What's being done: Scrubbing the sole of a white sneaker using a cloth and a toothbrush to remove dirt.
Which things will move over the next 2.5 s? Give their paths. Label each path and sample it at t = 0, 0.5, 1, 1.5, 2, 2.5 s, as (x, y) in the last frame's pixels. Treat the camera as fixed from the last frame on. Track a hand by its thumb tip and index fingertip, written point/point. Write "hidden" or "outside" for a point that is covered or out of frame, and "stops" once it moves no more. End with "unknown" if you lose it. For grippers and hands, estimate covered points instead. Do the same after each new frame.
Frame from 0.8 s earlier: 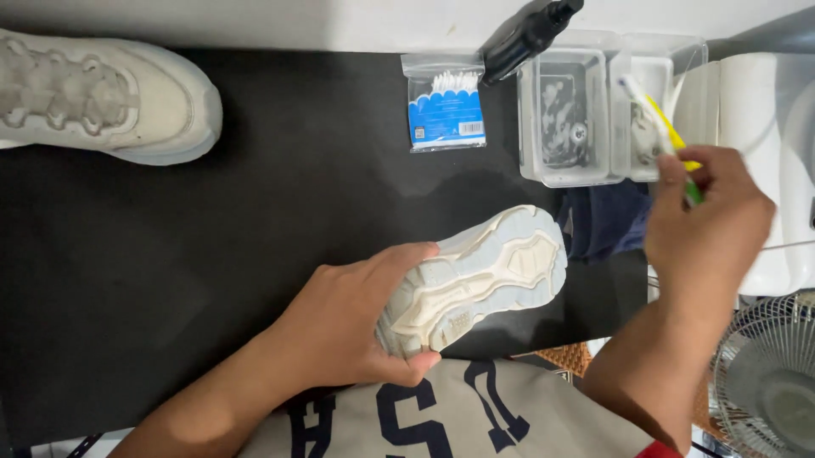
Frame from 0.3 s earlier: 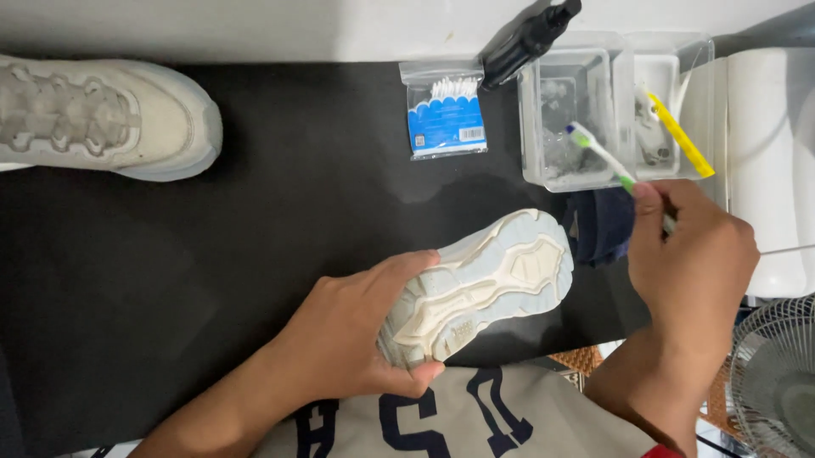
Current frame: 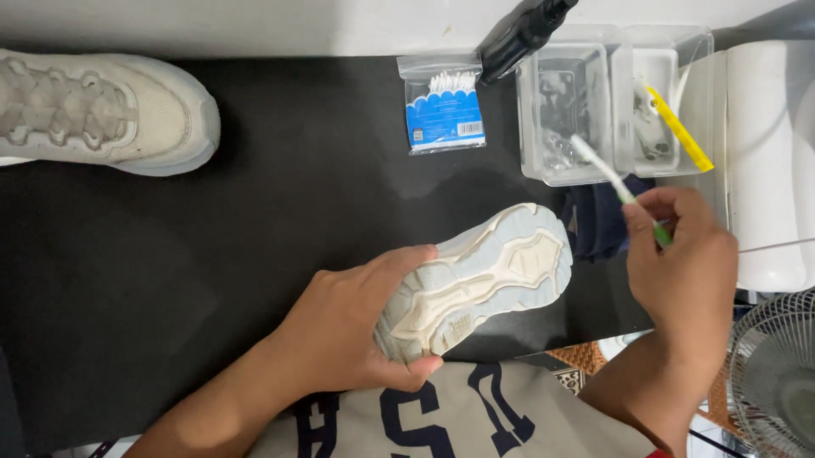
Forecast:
white and green toothbrush: (621, 190) (576, 271) (495, 287) (519, 297) (506, 295) (510, 286)
right hand: (636, 209)/(639, 208) (571, 277)/(567, 281) (501, 294)/(513, 292) (525, 307)/(538, 307) (506, 305)/(533, 305) (532, 297)/(522, 289)

